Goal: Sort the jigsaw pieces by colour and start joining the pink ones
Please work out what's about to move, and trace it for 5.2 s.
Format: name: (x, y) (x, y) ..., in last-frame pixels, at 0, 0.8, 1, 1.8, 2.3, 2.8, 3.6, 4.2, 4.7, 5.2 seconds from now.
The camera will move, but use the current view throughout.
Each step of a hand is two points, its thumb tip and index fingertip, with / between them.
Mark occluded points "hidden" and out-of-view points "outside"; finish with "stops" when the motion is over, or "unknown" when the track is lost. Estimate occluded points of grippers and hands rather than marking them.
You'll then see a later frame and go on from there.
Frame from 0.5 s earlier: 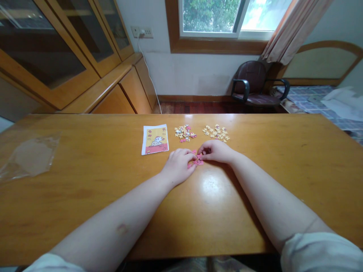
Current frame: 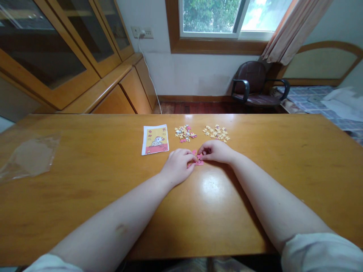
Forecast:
left hand: (194, 163)/(196, 163) (195, 164)/(200, 164) (195, 166)/(200, 167) (190, 166)/(190, 156) (185, 167)/(190, 156) (185, 163)/(189, 155) (194, 165)/(193, 153) stops
right hand: (200, 159)/(200, 156) (199, 159)/(199, 156) (200, 159)/(199, 156) (206, 156)/(201, 154) (205, 163)/(203, 155) (204, 162)/(204, 154) (197, 154)/(196, 151) stops

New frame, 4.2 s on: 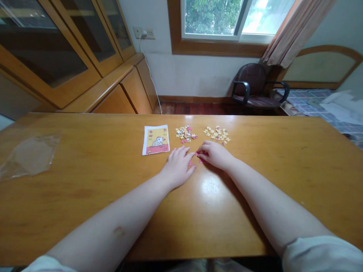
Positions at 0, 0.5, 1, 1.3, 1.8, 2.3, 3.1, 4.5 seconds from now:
pink jigsaw piece: (196, 154) (197, 154) (197, 155) (197, 154) (197, 155) (196, 156) (194, 160) (198, 162)
left hand: (194, 166)/(194, 154) (194, 166)/(194, 154) (194, 166)/(195, 155) (194, 165)/(195, 155) (195, 166)/(196, 155) (186, 161)/(190, 155) (188, 163)/(190, 157) (192, 162)/(193, 163)
right hand: (198, 155)/(198, 154) (198, 155)/(199, 153) (198, 155)/(200, 154) (198, 156)/(200, 154) (198, 155)/(199, 153) (198, 156)/(196, 156) (198, 160)/(194, 161) (202, 163)/(202, 162)

